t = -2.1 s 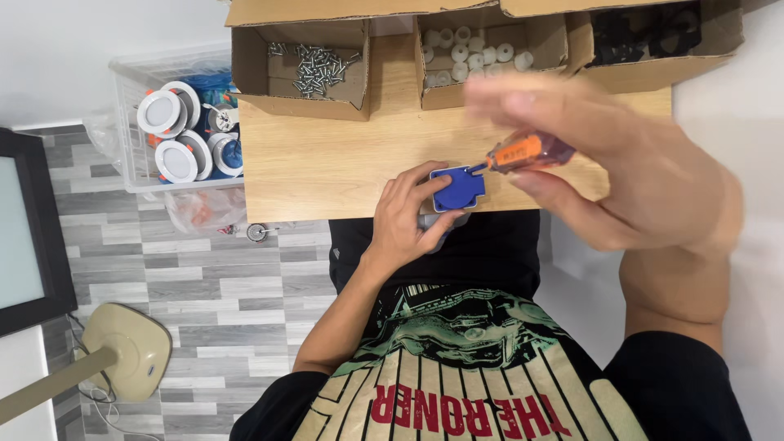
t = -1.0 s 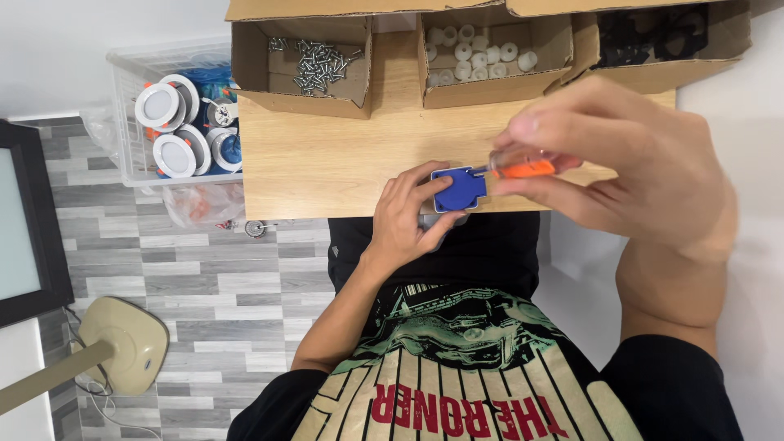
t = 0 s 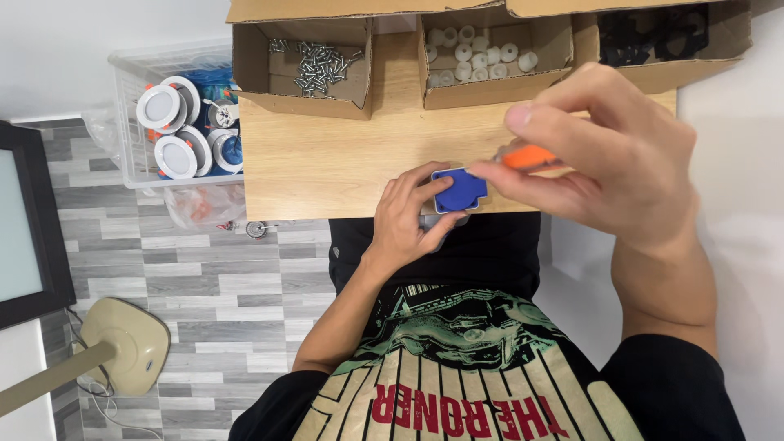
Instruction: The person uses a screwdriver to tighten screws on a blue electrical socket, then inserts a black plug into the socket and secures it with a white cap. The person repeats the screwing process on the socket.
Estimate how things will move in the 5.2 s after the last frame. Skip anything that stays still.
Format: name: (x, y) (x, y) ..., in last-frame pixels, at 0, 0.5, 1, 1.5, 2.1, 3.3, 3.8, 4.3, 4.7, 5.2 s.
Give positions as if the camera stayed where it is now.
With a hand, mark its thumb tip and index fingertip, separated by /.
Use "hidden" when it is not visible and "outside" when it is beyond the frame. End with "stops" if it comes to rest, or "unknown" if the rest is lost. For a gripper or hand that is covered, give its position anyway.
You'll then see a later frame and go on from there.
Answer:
orange-handled screwdriver: (512, 157) (513, 168) (506, 161) (510, 167) (506, 161) (361, 49) (400, 55) (540, 172) (535, 222) (539, 232)
small silver screw: (469, 172) (469, 172) (470, 172) (465, 174) (446, 176) (463, 175) stops
small silver screw: hidden hidden hidden hidden hidden hidden (297, 63) (390, 148) (406, 212) (406, 230)
left hand: (467, 219)/(449, 186) (468, 220)/(450, 186) (467, 219)/(450, 186) (468, 220)/(450, 186) (470, 224)/(452, 187) (467, 225)/(449, 189) (467, 226)/(450, 191) (396, 219)/(386, 182) (410, 240)/(406, 215) (409, 243)/(404, 232)
right hand: (471, 169)/(514, 130) (540, 173)/(512, 157) (525, 171)/(515, 128) (539, 169)/(538, 143) (517, 167)/(578, 102) (393, 62)/(408, 33) (453, 60)/(487, 35) (608, 191)/(657, 186) (591, 237)/(623, 230) (593, 244)/(626, 234)

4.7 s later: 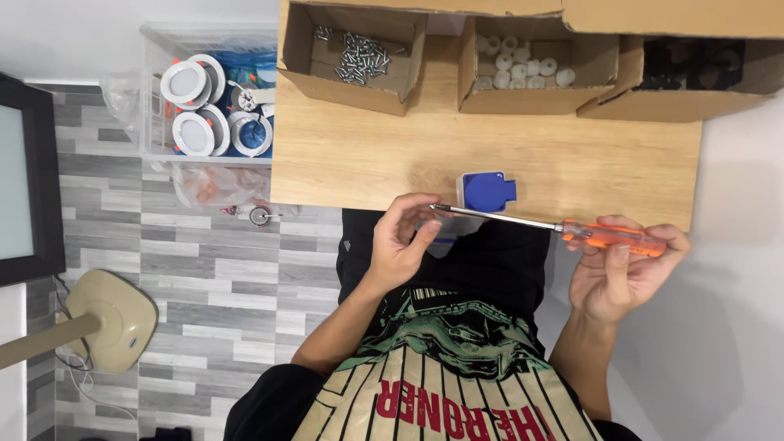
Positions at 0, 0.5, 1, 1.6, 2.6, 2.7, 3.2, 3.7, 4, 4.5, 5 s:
orange-handled screwdriver: (564, 228) (566, 238) (563, 239) (573, 247) (615, 203) (606, 202) (585, 197) stops
small silver screw: (434, 206) (435, 222) (430, 221) (440, 230) (516, 201) stops
left hand: (441, 231)/(439, 206) (438, 234)/(435, 223) (433, 231)/(430, 224) (441, 237)/(440, 232) (493, 230)/(475, 187) (492, 229)/(475, 185) (490, 223)/(476, 184) stops
right hand: (621, 247)/(653, 243) (622, 254)/(655, 248) (619, 258)/(655, 248) (634, 263)/(678, 251) (683, 225)/outside (675, 218)/(781, 170) (606, 215)/(721, 154) (623, 227)/(696, 165) (603, 230)/(654, 156) (546, 259)/(662, 172) (576, 236)/(649, 165)

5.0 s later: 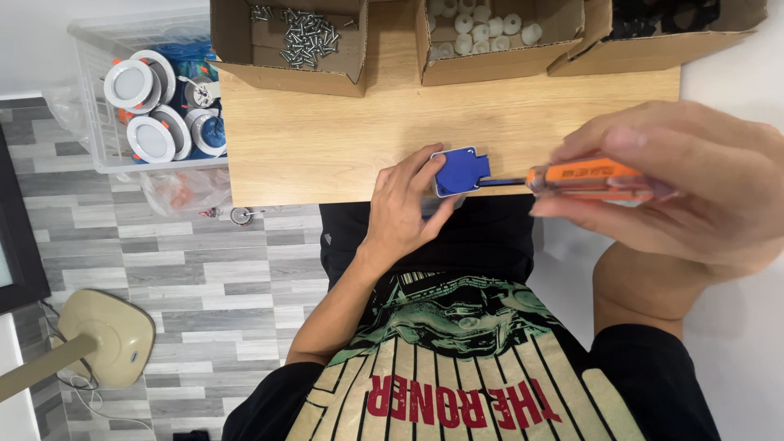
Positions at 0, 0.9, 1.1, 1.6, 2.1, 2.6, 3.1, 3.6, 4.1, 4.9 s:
orange-handled screwdriver: (545, 180) (544, 180) (543, 179) (541, 199) (540, 192) (538, 195) (540, 187) (544, 188) (552, 187) (535, 186)
right hand: (544, 217)/(609, 137) (545, 215)/(605, 143) (501, 204)/(596, 151) (615, 203)/(530, 187) (507, 205)/(603, 173) (577, 232)/(612, 206) (498, 195)/(594, 167) (615, 196)/(609, 166) (521, 170)/(595, 171) (517, 207)/(563, 172)

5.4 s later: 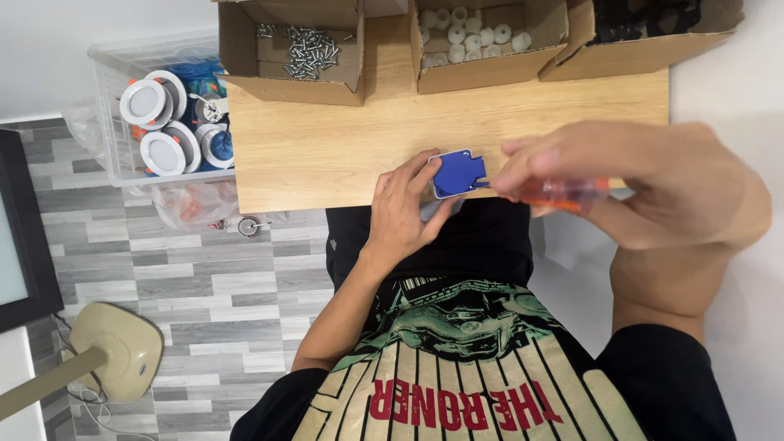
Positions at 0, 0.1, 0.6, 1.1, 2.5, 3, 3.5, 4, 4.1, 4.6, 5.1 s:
orange-handled screwdriver: (522, 190) (516, 184) (506, 163) (520, 171) (347, 25) (428, 109) (513, 236) (523, 242) (522, 242) (526, 213) (558, 213)
small silver screw: (466, 153) (465, 152) (453, 149) (447, 150) hidden hidden hidden hidden hidden hidden hidden
small silver screw: hidden hidden hidden hidden hidden (283, 106) (347, 222) (370, 231) (371, 232) (379, 218) (409, 226)
left hand: (457, 203)/(439, 166) (457, 203)/(439, 166) (459, 201)/(430, 173) (454, 201)/(426, 172) (459, 201)/(434, 170) (422, 218)/(397, 160) (376, 210)/(361, 182) (388, 231)/(384, 220) (389, 234)/(384, 224) (393, 226)/(387, 219) (413, 242)/(408, 230)
right hand: (559, 188)/(532, 175) (571, 175)/(545, 159) (511, 197)/(575, 109) (540, 180)/(546, 143) (379, 47)/(397, 23) (493, 119)/(562, 123) (583, 261)/(664, 259) (589, 265)/(658, 251) (587, 265)/(652, 252) (583, 228)/(641, 210) (617, 223)/(658, 203)

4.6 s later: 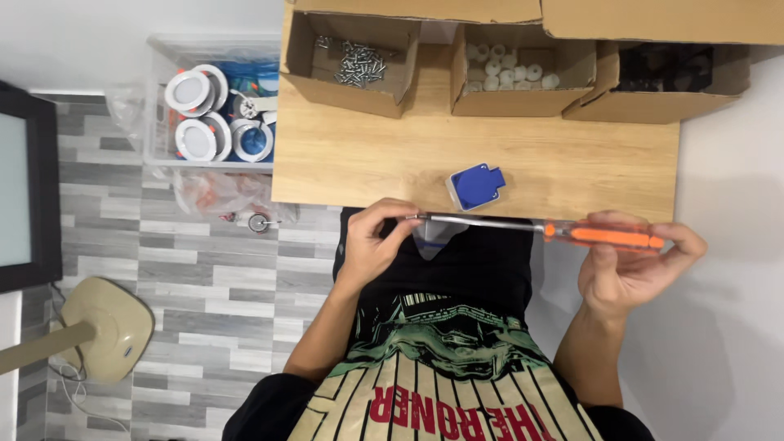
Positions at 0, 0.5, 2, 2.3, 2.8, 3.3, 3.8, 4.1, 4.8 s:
orange-handled screwdriver: (550, 229) (579, 235) (609, 200) (591, 196) (569, 185) (566, 192) (565, 196) (565, 206) (563, 191)
small silver screw: (497, 196) (497, 196) (494, 182) (493, 172) stops
small silver screw: (413, 217) (439, 228) (494, 193) (494, 190) (498, 178) (501, 173) (501, 177) (499, 181) (505, 171)
left hand: (423, 227)/(419, 220) (442, 243)/(440, 230) (492, 224)/(492, 175) (497, 223)/(489, 169) (486, 207)/(490, 168) stops
right hand: (604, 248)/(659, 238) (634, 248)/(674, 234) (683, 210)/(683, 170) (646, 217)/(647, 172) (587, 224)/(602, 161) (651, 214)/(578, 187) (573, 227)/(637, 205) (635, 234)/(575, 202) (553, 256)/(606, 184)

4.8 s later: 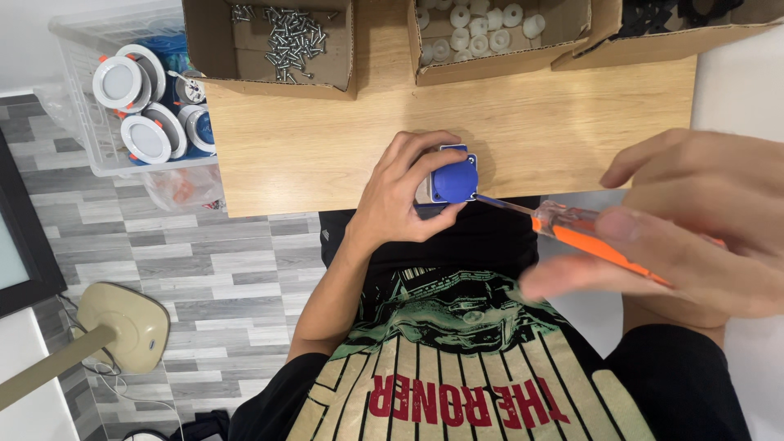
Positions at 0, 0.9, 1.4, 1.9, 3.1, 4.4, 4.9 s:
orange-handled screwdriver: (549, 219) (546, 221) (545, 215) (540, 217) (531, 216) (534, 252) (528, 228)
right hand: (541, 290)/(602, 227) (523, 284)/(597, 225) (563, 275)/(602, 214) (496, 248)/(602, 221) (486, 260)/(571, 225) (565, 285)/(505, 248) (488, 255)/(550, 239)

